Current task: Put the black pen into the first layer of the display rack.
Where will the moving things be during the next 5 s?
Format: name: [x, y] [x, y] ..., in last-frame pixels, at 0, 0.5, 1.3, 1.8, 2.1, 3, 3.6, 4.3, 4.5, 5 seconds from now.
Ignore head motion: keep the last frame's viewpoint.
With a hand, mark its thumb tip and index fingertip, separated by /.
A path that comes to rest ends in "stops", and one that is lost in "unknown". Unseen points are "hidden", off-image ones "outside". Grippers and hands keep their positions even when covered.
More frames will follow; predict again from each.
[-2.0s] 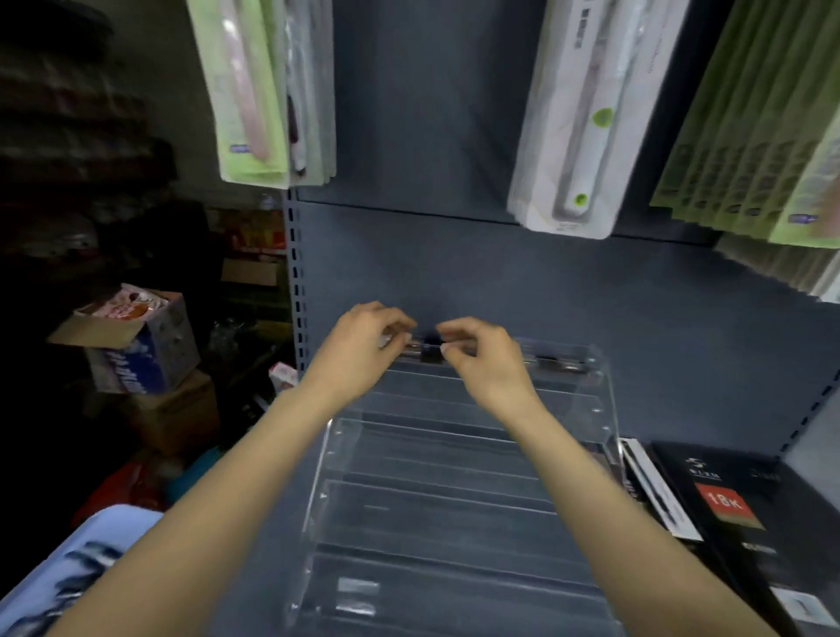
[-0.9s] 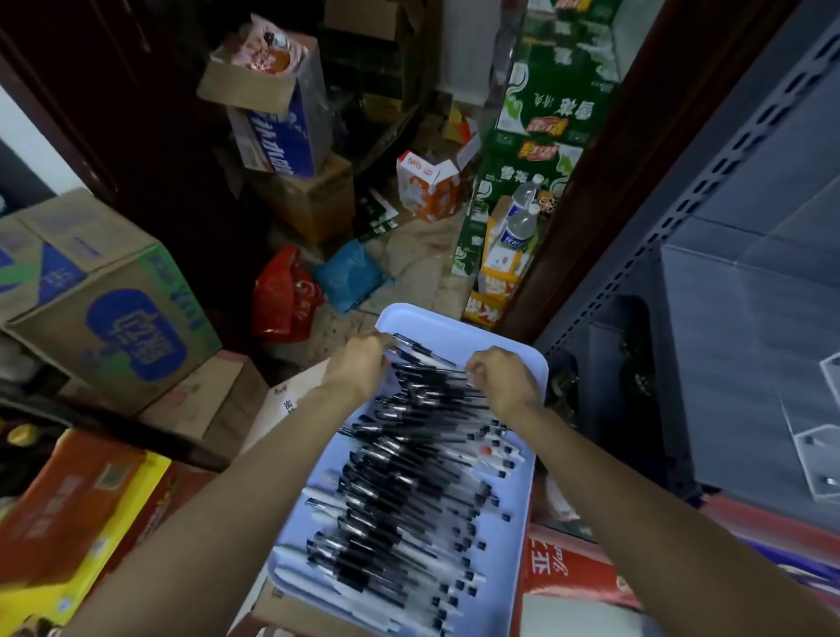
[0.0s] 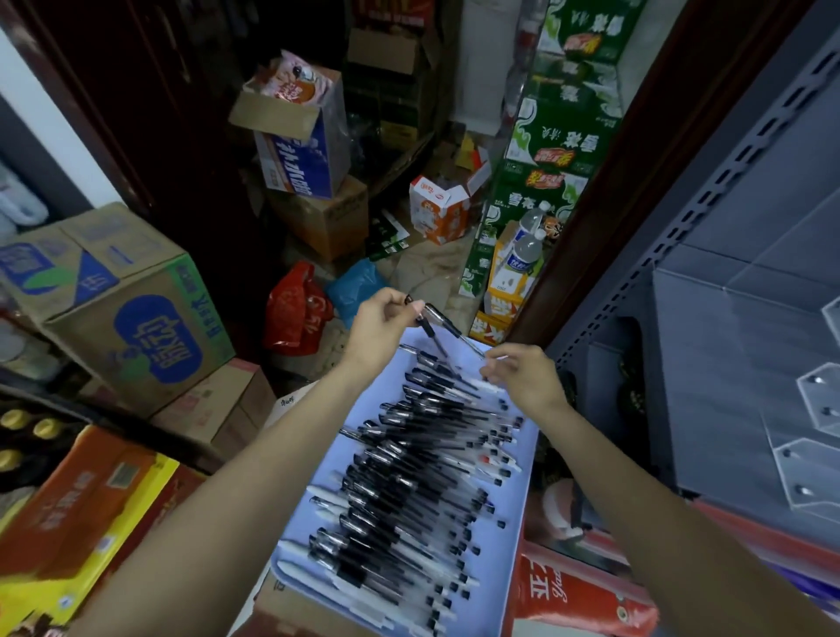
black gel pen: [428, 328] [564, 188] outside outside outside outside hidden hidden hidden hidden
black gel pen: [457, 334] [608, 192] outside outside outside hidden hidden hidden hidden hidden
left hand: [419, 302]/[414, 313] [607, 203]/[598, 207] outside outside outside outside outside [404, 336]/[408, 326] [391, 361]/[402, 346] [415, 374]/[420, 366]
right hand: [493, 363]/[483, 361] [595, 261]/[596, 268] outside outside outside outside outside [468, 352]/[457, 336] [462, 369]/[462, 348] [479, 373]/[475, 387]

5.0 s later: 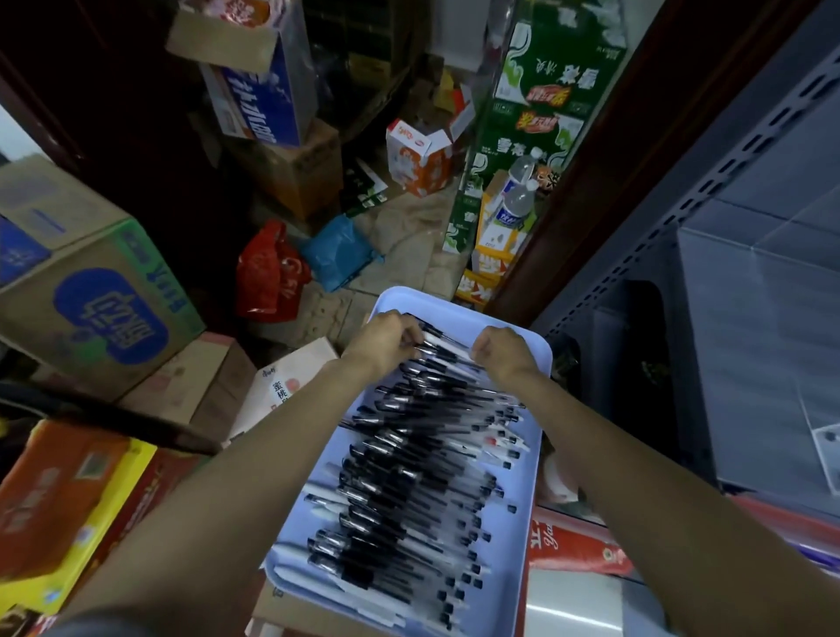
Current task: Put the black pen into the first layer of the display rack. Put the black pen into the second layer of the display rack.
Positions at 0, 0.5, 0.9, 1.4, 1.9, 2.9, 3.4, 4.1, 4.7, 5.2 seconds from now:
black gel pen: [440, 352] [443, 310] [574, 171] outside outside outside outside outside hidden hidden
black gel pen: [446, 340] [455, 307] [562, 148] outside outside outside hidden hidden hidden hidden
left hand: [410, 352]/[415, 343] [414, 279]/[413, 288] [571, 100]/[558, 118] outside outside outside outside outside [611, 234]/[613, 231] [392, 355]/[409, 345]
right hand: [480, 348]/[476, 362] [488, 330]/[483, 334] [598, 221]/[596, 232] outside outside outside outside outside [720, 253]/[678, 221] [479, 363]/[468, 347]

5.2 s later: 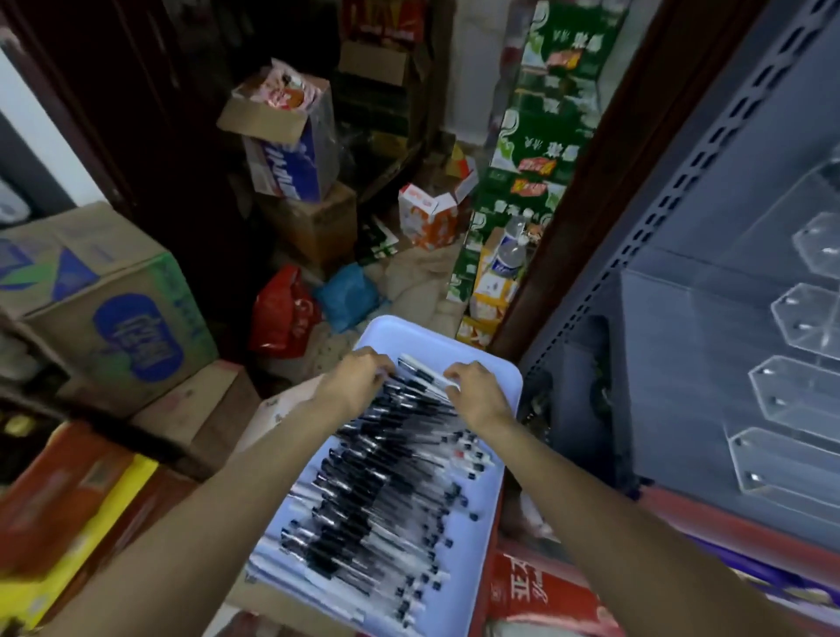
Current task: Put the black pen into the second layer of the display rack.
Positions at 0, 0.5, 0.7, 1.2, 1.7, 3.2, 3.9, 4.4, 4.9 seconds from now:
black gel pen: hidden [415, 383] [412, 375] [395, 329] [802, 172] outside outside outside outside
black gel pen: hidden [430, 381] [436, 390] [467, 329] outside outside stops
left hand: [374, 371]/[391, 365] [393, 374]/[398, 373] [392, 372]/[391, 366] [415, 282]/[425, 292] [805, 210]/[792, 201] outside outside/[829, 188] outside [577, 269]/[585, 263]
right hand: [453, 383]/[445, 370] [454, 389]/[451, 389] [454, 390]/[452, 395] [471, 337]/[470, 317] outside outside outside outside [645, 261]/[622, 250]

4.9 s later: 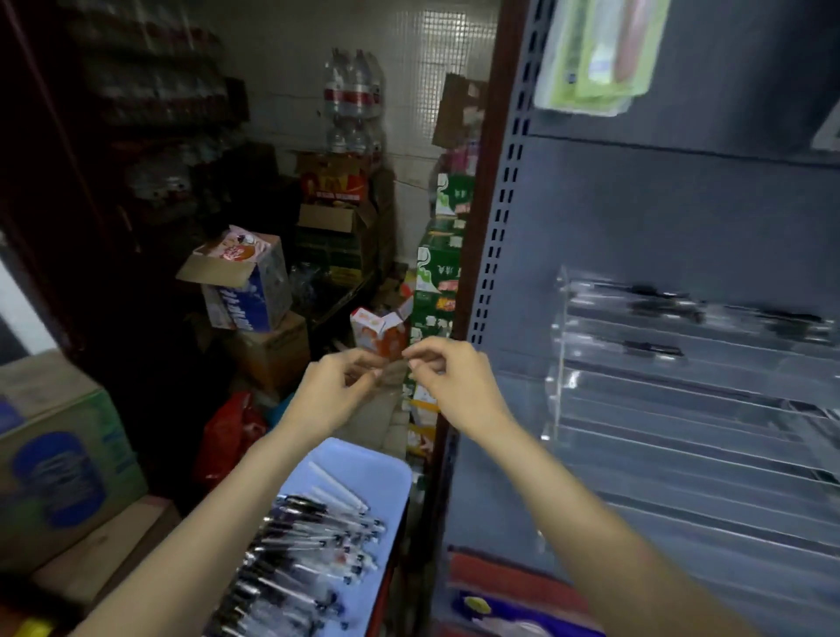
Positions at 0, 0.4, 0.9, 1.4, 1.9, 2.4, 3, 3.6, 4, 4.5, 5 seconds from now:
black gel pen: hidden hidden [302, 506] [321, 451] [521, 327] [796, 298] [772, 298] [764, 302] [741, 294] [759, 278] [777, 310]
black gel pen: hidden hidden [309, 501] [330, 447] [535, 327] [804, 313] [786, 316] [786, 316] [786, 316] [786, 316] hidden
left hand: [378, 369]/[388, 364] [265, 486]/[280, 481] [276, 513]/[286, 496] [309, 432]/[315, 434] [521, 367]/[504, 371] [753, 301]/[748, 295] [735, 302]/[725, 293] [723, 298]/[719, 295] [704, 300]/[701, 290] [717, 285]/[717, 281] [747, 309]/[737, 295]
right hand: [411, 359]/[400, 352] [325, 489]/[324, 481] [322, 520]/[326, 508] [316, 444]/[325, 435] [521, 318]/[540, 303] outside outside outside outside stops

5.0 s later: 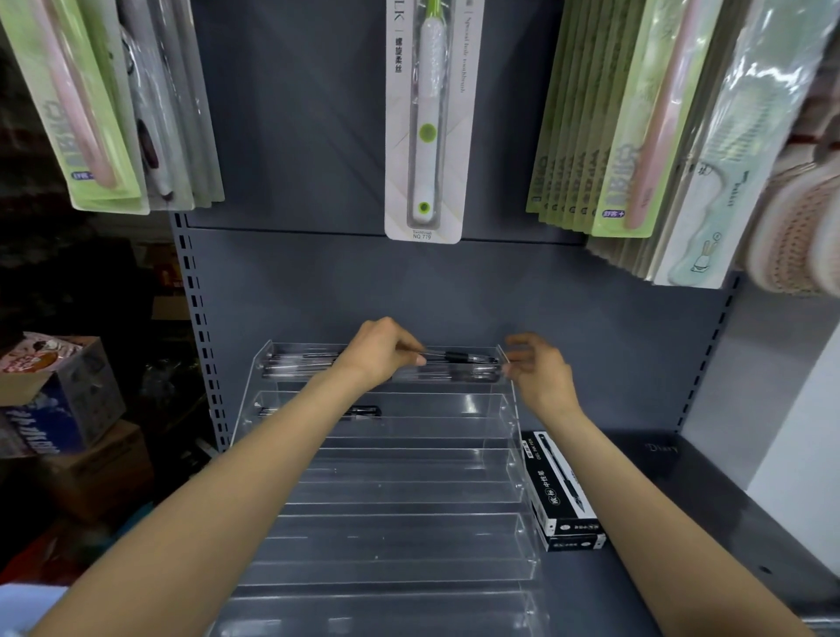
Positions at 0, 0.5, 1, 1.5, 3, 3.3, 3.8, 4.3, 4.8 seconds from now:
black gel pen: hidden hidden hidden hidden hidden hidden outside outside [8, 473]
black gel pen: hidden hidden hidden hidden hidden hidden outside outside [45, 465]
left hand: [422, 359]/[422, 347] [424, 363]/[425, 354] [420, 353]/[426, 351] [425, 360]/[438, 360] outside outside outside outside [18, 481]/[15, 500]
right hand: [509, 366]/[506, 340] [496, 362]/[492, 358] [492, 355]/[492, 357] [498, 356]/[494, 361] outside/[3, 485] outside outside outside [23, 486]/[57, 461]

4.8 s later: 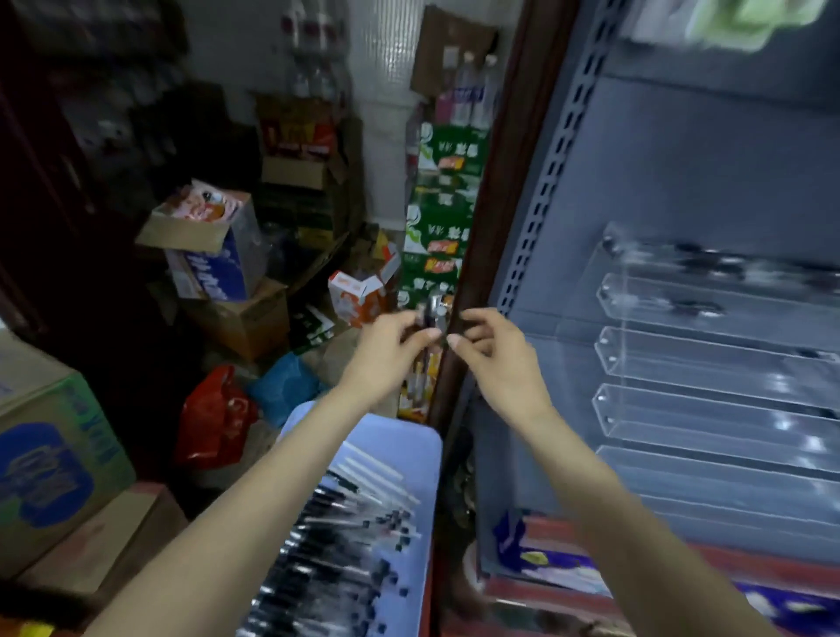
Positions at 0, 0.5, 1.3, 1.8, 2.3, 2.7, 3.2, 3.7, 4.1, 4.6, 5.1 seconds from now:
black gel pen: [423, 318] [682, 254] [690, 262] [735, 276] [694, 307] [689, 305] [687, 306] hidden hidden hidden hidden
black gel pen: [441, 315] [751, 293] [677, 304] [723, 313] [723, 313] hidden hidden hidden hidden hidden hidden
black gel pen: hidden hidden hidden hidden hidden hidden hidden hidden hidden [330, 486] [343, 456]
black gel pen: hidden hidden hidden hidden hidden hidden hidden hidden hidden [351, 482] [368, 457]
left hand: [437, 327]/[433, 342] [712, 257]/[675, 265] [684, 264]/[704, 244] [723, 276]/[730, 266] [653, 285]/[651, 259] [636, 307]/[643, 297] [654, 304]/[657, 288] [491, 329]/[491, 312] [305, 431]/[312, 426] [314, 483]/[318, 474] [317, 432]/[323, 434]
right hand: [449, 332]/[455, 314] [806, 288]/[808, 282] [733, 303]/[723, 303] [778, 277]/[770, 272] [757, 300]/[744, 295] [732, 308]/[717, 310] [722, 323]/[708, 304] [552, 338]/[535, 325] [365, 448]/[362, 451] [367, 484]/[367, 485] [370, 462]/[369, 461]

